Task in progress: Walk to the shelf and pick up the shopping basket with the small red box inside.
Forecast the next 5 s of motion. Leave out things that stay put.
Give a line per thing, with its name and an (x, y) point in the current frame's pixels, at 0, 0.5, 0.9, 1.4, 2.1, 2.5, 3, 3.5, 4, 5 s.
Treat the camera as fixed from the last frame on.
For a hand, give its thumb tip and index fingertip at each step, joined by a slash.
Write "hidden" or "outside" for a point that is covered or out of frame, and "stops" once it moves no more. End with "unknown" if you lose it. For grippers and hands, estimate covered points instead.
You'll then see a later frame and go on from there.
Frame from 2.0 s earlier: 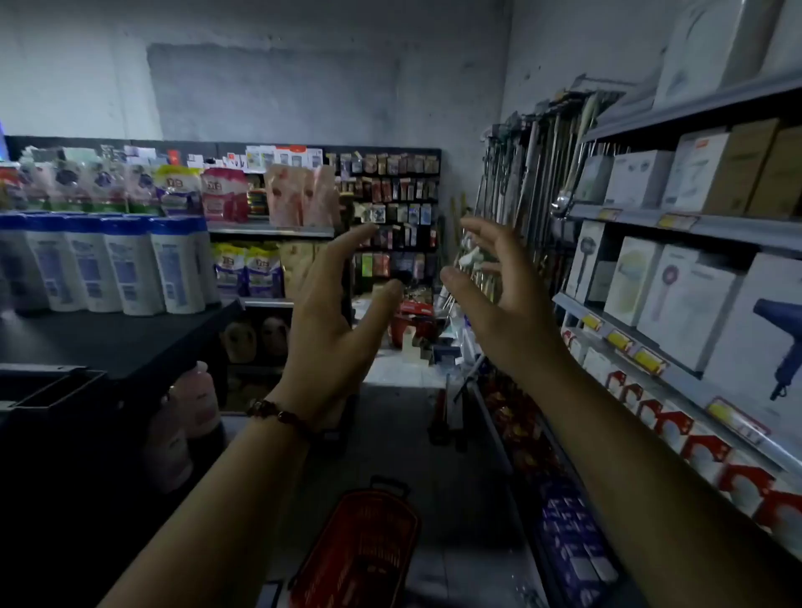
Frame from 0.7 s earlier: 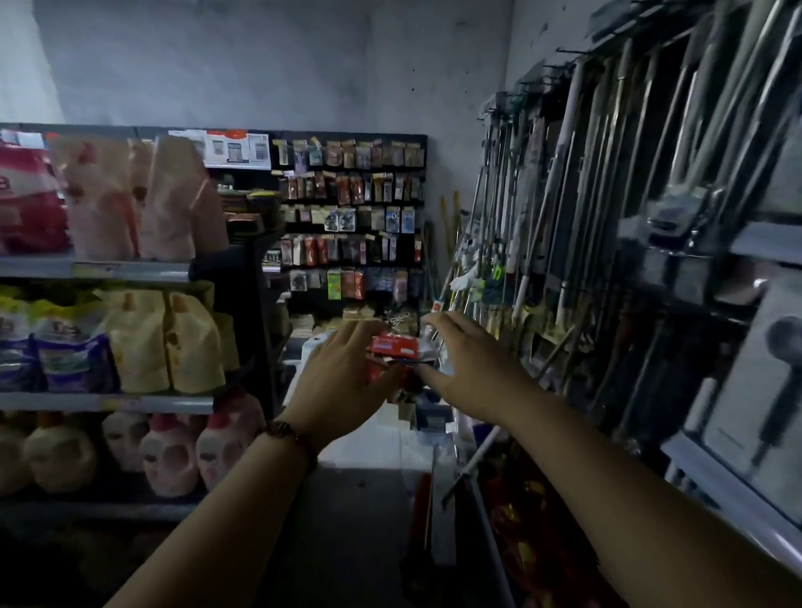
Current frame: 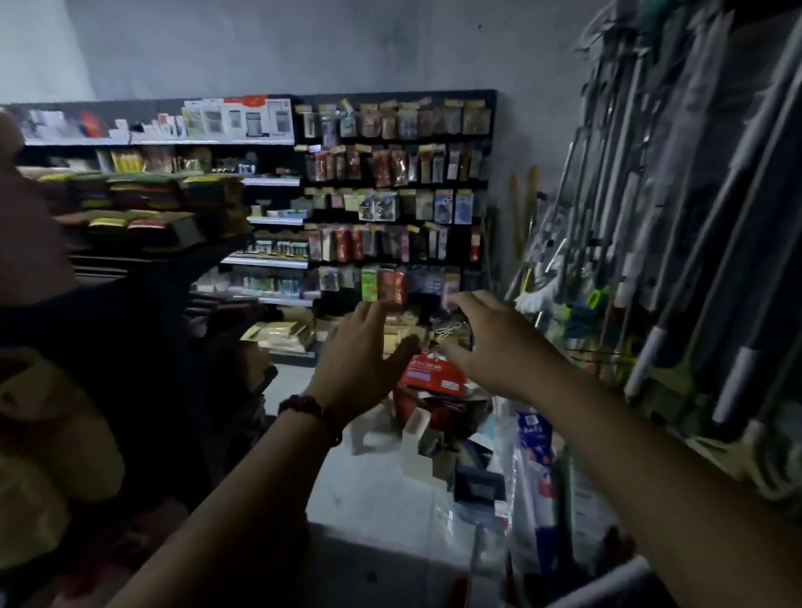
left hand: (415, 341)/(399, 308) (352, 257)/(347, 244) (343, 239)/(336, 229) (287, 233)/(279, 229) (184, 232)/(176, 232) (139, 237)/(133, 236) (89, 252)/(85, 252) (81, 263)/(78, 265) (92, 269)/(89, 271) (117, 323)/(113, 323)
right hand: (438, 339)/(446, 294) (368, 254)/(373, 233) (347, 233)/(348, 224) (295, 227)/(291, 221) (190, 229)/(187, 225) (155, 235)/(153, 231) (108, 250)/(107, 248) (106, 261)/(107, 260) (117, 268)/(116, 268) (127, 317)/(126, 315)

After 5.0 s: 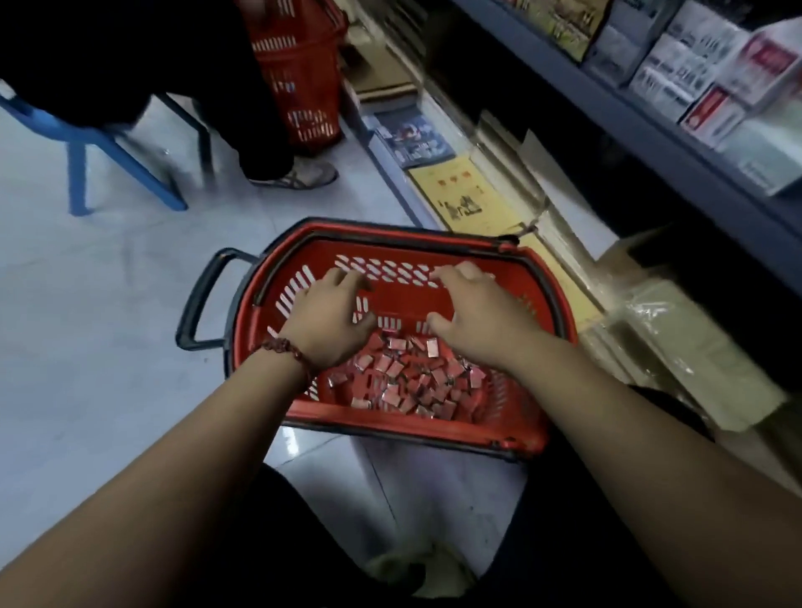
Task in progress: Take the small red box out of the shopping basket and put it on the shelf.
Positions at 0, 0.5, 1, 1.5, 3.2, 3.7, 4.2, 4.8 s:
handful of small red boxes: hidden hidden hidden hidden (363, 347) (374, 362) (366, 370) (363, 344)
handful of small red boxes: hidden hidden hidden hidden hidden hidden (439, 378) (433, 346)
left hand: (375, 314)/(365, 289) (361, 375)/(339, 337) (358, 371)/(333, 320) (345, 359)/(326, 326) (375, 387)/(388, 338) (394, 367)/(381, 350) (386, 373)/(375, 364) (371, 352)/(381, 343)
right hand: (428, 313)/(433, 274) (421, 374)/(424, 331) (413, 397)/(415, 349) (375, 387)/(387, 345) (447, 375)/(416, 342) (444, 378)/(434, 368) (442, 389)/(431, 380) (417, 349)/(413, 353)

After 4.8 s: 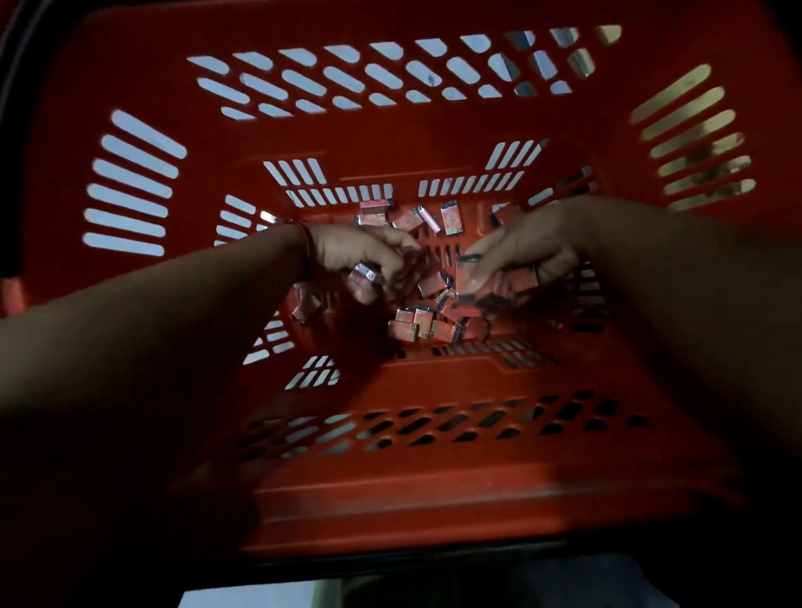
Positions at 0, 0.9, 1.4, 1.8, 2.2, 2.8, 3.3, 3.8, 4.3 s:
handful of small red boxes: (373, 272) (403, 326) hidden hidden hidden hidden hidden hidden hidden
handful of small red boxes: (501, 285) (491, 259) (499, 280) (502, 292) (501, 280) (782, 159) hidden hidden hidden
left hand: (388, 289)/(407, 272) (409, 339)/(413, 295) (412, 324)/(425, 288) (422, 318)/(422, 297) (415, 283)/(406, 285) (653, 237)/(481, 183) unknown
right hand: (473, 293)/(460, 287) (448, 249)/(448, 257) (461, 279)/(438, 262) (471, 296)/(453, 287) (475, 282)/(462, 275) (714, 247)/(733, 176) unknown

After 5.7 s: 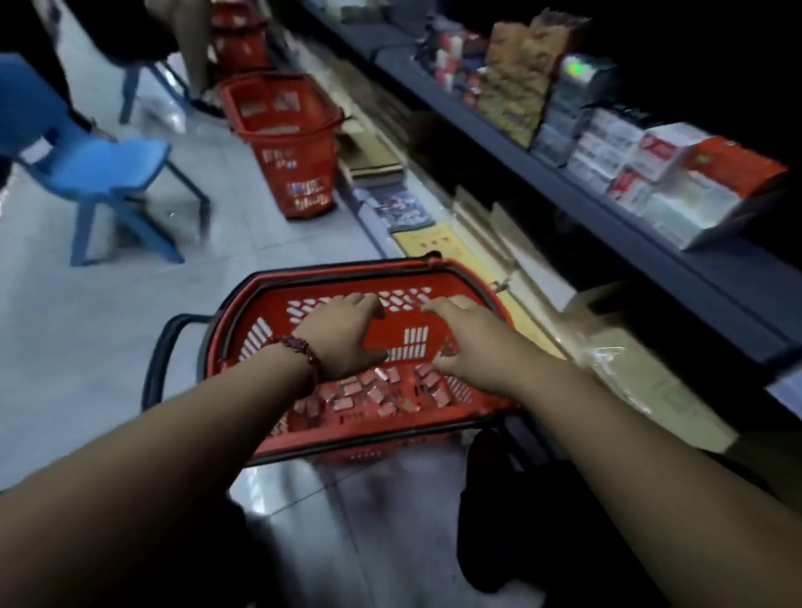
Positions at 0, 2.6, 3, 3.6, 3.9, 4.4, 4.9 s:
handful of small red boxes: hidden hidden (304, 450) (345, 386) (344, 384) (343, 390) (332, 399)
handful of small red boxes: hidden (432, 435) (430, 433) (402, 383) (407, 367) (389, 388) (370, 395)
right hand: (429, 364)/(422, 303) (418, 438)/(412, 437) (418, 435)/(408, 437) (379, 370)/(397, 376) (398, 368)/(400, 375) (380, 390)/(376, 369) (360, 407)/(358, 368)

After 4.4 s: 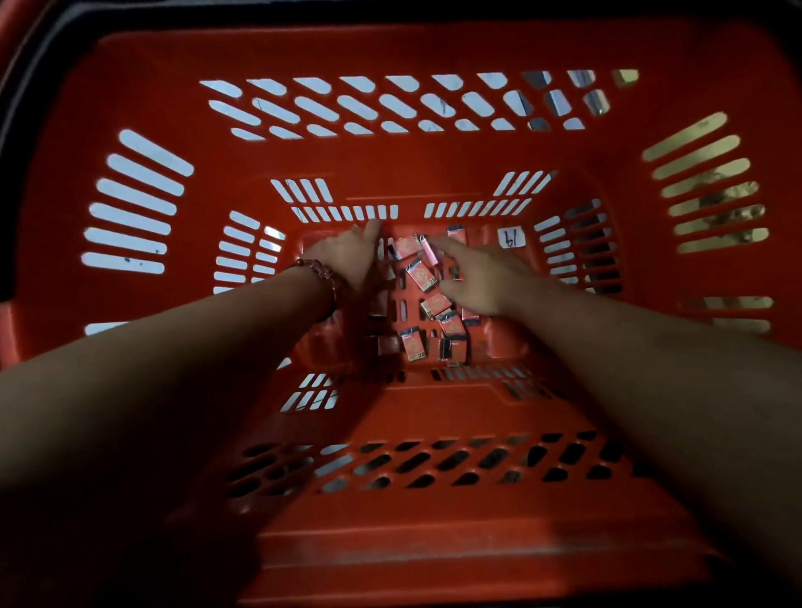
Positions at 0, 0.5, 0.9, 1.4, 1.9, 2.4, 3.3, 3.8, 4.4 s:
handful of small red boxes: (373, 261) (355, 277) (368, 288) (363, 291) (379, 285) (586, 352) hidden hidden hidden
handful of small red boxes: (454, 270) (419, 277) (414, 279) (425, 278) (417, 266) (503, 260) hidden hidden hidden
left hand: (381, 269)/(371, 229) (373, 326)/(362, 240) (381, 322)/(380, 252) (365, 325)/(371, 245) (385, 290)/(377, 270) (398, 289)/(397, 255) unknown
right hand: (438, 277)/(433, 231) (401, 299)/(400, 226) (404, 304)/(409, 232) (410, 303)/(416, 237) (396, 286)/(422, 230) (480, 290)/(495, 272) unknown

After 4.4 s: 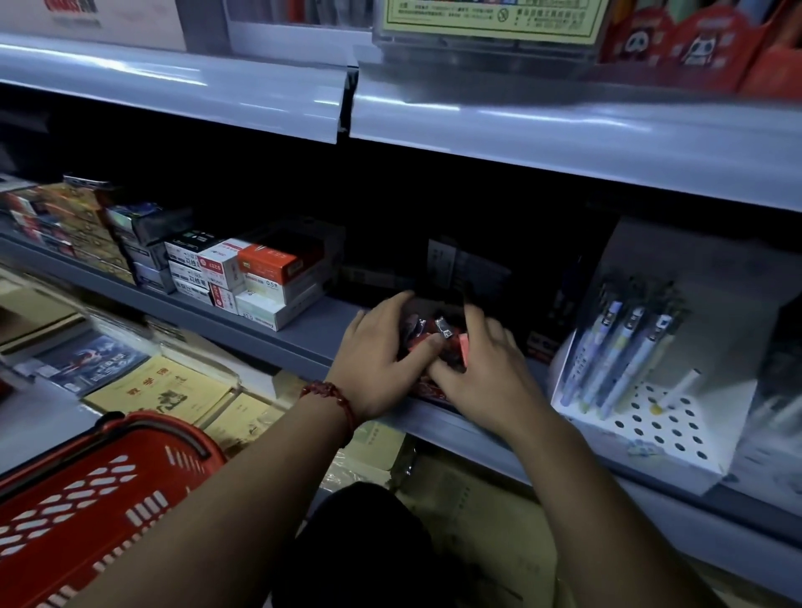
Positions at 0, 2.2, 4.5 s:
left hand: (439, 333)/(414, 291) outside outside
right hand: (425, 353)/(458, 304) (155, 571)/(134, 576) outside

